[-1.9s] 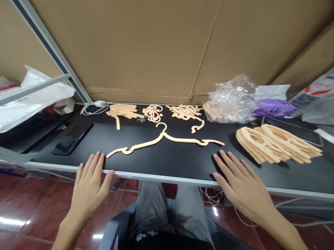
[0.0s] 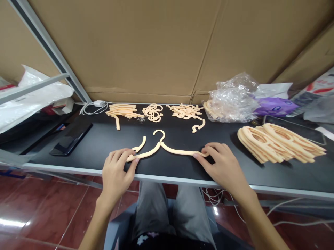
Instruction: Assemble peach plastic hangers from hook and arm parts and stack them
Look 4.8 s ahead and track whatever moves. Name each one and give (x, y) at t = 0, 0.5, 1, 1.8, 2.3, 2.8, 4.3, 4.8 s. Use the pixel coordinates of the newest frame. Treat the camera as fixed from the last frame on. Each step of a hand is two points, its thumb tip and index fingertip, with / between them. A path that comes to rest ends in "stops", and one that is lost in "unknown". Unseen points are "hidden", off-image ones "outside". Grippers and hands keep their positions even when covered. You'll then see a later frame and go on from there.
peach folding hanger: (161, 144) (165, 148) (166, 156) (184, 161) (184, 163) (209, 150) hidden hidden
left hand: (135, 158)/(135, 154) (137, 158)/(141, 155) (137, 154)/(145, 150) (174, 173)/(184, 151) (183, 169)/(183, 150) (174, 153)/(175, 144) (177, 158)/(178, 150) (178, 161)/(178, 152)
right hand: (196, 154)/(202, 156) (199, 162)/(193, 157) (203, 160)/(190, 162) (197, 166)/(191, 147) (193, 170)/(189, 156) (219, 161)/(220, 152) (189, 132)/(189, 130) (195, 134)/(191, 134)

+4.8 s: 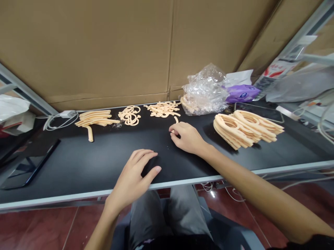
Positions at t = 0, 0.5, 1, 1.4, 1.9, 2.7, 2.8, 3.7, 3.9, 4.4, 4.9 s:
peach notched hanger end piece: (175, 124) (171, 125) (163, 137) (165, 135) (171, 129) stops
peach curved hanger arm: (90, 133) (90, 133) (90, 133) (90, 133) (90, 133) (93, 138) (94, 139) (148, 134) (152, 135) (152, 138) (154, 132)
peach hanger hook: hidden hidden hidden hidden hidden (99, 114) (99, 115) (136, 131) (136, 135) (139, 128) (141, 122)
peach hanger hook: hidden hidden hidden (132, 123) (138, 127) stops
left hand: (157, 166)/(158, 156) (155, 147)/(157, 141) (119, 128)/(129, 124) (111, 129)/(115, 123) (131, 130)/(136, 130) (96, 114)/(99, 113) (96, 113)/(99, 113) (132, 128)/(136, 128) (132, 130)/(137, 132) (136, 128)/(138, 124) (147, 141)/(146, 138)
right hand: (174, 133)/(170, 134) (175, 137)/(173, 139) (174, 141)/(174, 144) (167, 137)/(175, 141) (173, 129)/(173, 132) (92, 158)/(91, 147) (97, 157)/(98, 152) (152, 137)/(146, 137) (154, 135)/(152, 137) (144, 143)/(153, 145) (140, 136)/(148, 142)

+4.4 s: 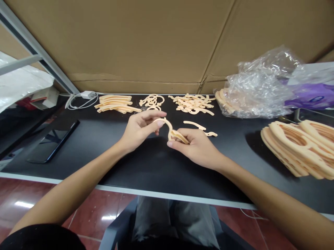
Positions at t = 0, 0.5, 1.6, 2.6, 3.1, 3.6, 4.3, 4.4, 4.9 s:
peach curved hanger arm: (180, 137) (185, 130) (178, 127) (177, 138) (177, 140) (177, 141) (177, 139) (176, 140) (174, 137)
peach hanger hook: (167, 123) (169, 116) (161, 116) (161, 130) (166, 133) (168, 131) (166, 134) (166, 133) (177, 123)
left hand: (164, 123)/(166, 118) (174, 141)/(172, 136) (168, 129)/(163, 126) (169, 137)/(173, 140) (167, 139)/(174, 142) (169, 139)/(174, 140) (175, 140)/(176, 142) (174, 140)/(175, 143) (172, 136)/(173, 136)
right hand: (169, 142)/(180, 147) (169, 134)/(176, 142) (179, 128)/(174, 130) (181, 138)/(182, 147) (183, 141)/(185, 149) (184, 142)/(184, 148) (183, 139)/(186, 148) (181, 141)/(184, 149) (175, 139)/(175, 143)

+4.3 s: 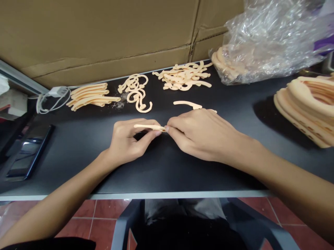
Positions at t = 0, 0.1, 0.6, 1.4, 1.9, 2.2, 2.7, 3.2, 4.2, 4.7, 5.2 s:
peach curved hanger arm: (164, 129) (163, 131) (160, 128) (95, 123) (83, 119) (78, 115) (103, 104) (122, 122) (144, 122) (147, 124) (147, 125)
peach hanger hook: (149, 126) (148, 124) (161, 108) (64, 55) (91, 84) (85, 64) (101, 63) (146, 97) (150, 101) (154, 104) (154, 110)
peach curved hanger arm: (107, 99) (107, 99) (107, 99) hidden hidden (122, 95) (161, 128) (160, 131) (164, 121) (164, 121) (167, 125)
left hand: (161, 131)/(164, 133) (160, 132)/(162, 135) (156, 127)/(158, 127) (74, 73)/(78, 88) (67, 75)/(76, 88) (59, 71)/(75, 79) (113, 101)/(108, 91) (148, 123)/(141, 112) (152, 126)/(152, 124) (154, 128)/(154, 126) (154, 127)/(156, 126)
right hand: (172, 128)/(178, 137) (169, 130)/(176, 138) (160, 130)/(164, 133) (152, 122)/(152, 124) (111, 102)/(113, 103) (133, 98)/(134, 103) (174, 126)/(171, 129) (160, 129)/(160, 132) (168, 122)/(167, 123) (169, 119)/(166, 127) (170, 123)/(169, 129)

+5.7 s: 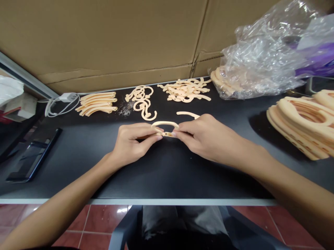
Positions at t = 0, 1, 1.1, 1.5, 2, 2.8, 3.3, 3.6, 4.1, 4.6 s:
peach curved hanger arm: (158, 135) (160, 136) (161, 137) (161, 136) (161, 138) (163, 144) (163, 145) (151, 142) (141, 140) (136, 112)
peach hanger hook: (165, 124) (165, 123) (166, 121) (165, 123) (166, 122) (171, 126) (172, 132) (167, 128) (164, 129) (151, 116)
peach curved hanger arm: (171, 135) (172, 137) (171, 139) (172, 137) (172, 139) (175, 146) (176, 147) (174, 144) (181, 141) (168, 125)
left hand: (162, 136)/(165, 137) (163, 137)/(168, 140) (163, 138)/(168, 141) (162, 137)/(167, 139) (162, 138)/(168, 142) (165, 145)/(170, 148) (167, 148)/(173, 149) (167, 145)/(169, 143) (164, 139)/(165, 140) (151, 122)/(150, 120)
right hand: (175, 133)/(181, 143) (177, 135)/(182, 146) (176, 136)/(184, 148) (177, 135)/(184, 147) (180, 137)/(191, 148) (179, 142)/(198, 151) (179, 144)/(197, 151) (178, 140)/(192, 151) (174, 146)/(173, 148) (176, 127)/(170, 128)

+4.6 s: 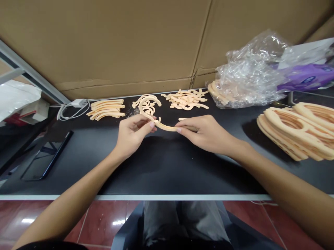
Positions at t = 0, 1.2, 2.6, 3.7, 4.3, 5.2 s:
peach notched hanger end piece: (185, 119) (192, 125) (185, 123) (195, 136) (197, 141) (192, 142)
peach curved hanger arm: (146, 117) hidden (128, 150) (125, 142) (126, 138) (127, 141)
peach hanger hook: (158, 120) (162, 128) hidden (145, 128) (147, 131) (140, 123)
peach curved hanger arm: (172, 128) (182, 142) (182, 144) (181, 139) (185, 141) (184, 142)
left hand: (159, 125)/(157, 123) (160, 140)/(155, 144) (184, 148)/(184, 141) (179, 140)/(178, 143) (182, 141)/(181, 147) (183, 142)/(181, 148)
right hand: (179, 130)/(174, 132) (193, 120)/(188, 120) (181, 125)/(179, 122) (195, 135)/(195, 142) (195, 139)/(200, 147) (195, 141)/(198, 147)

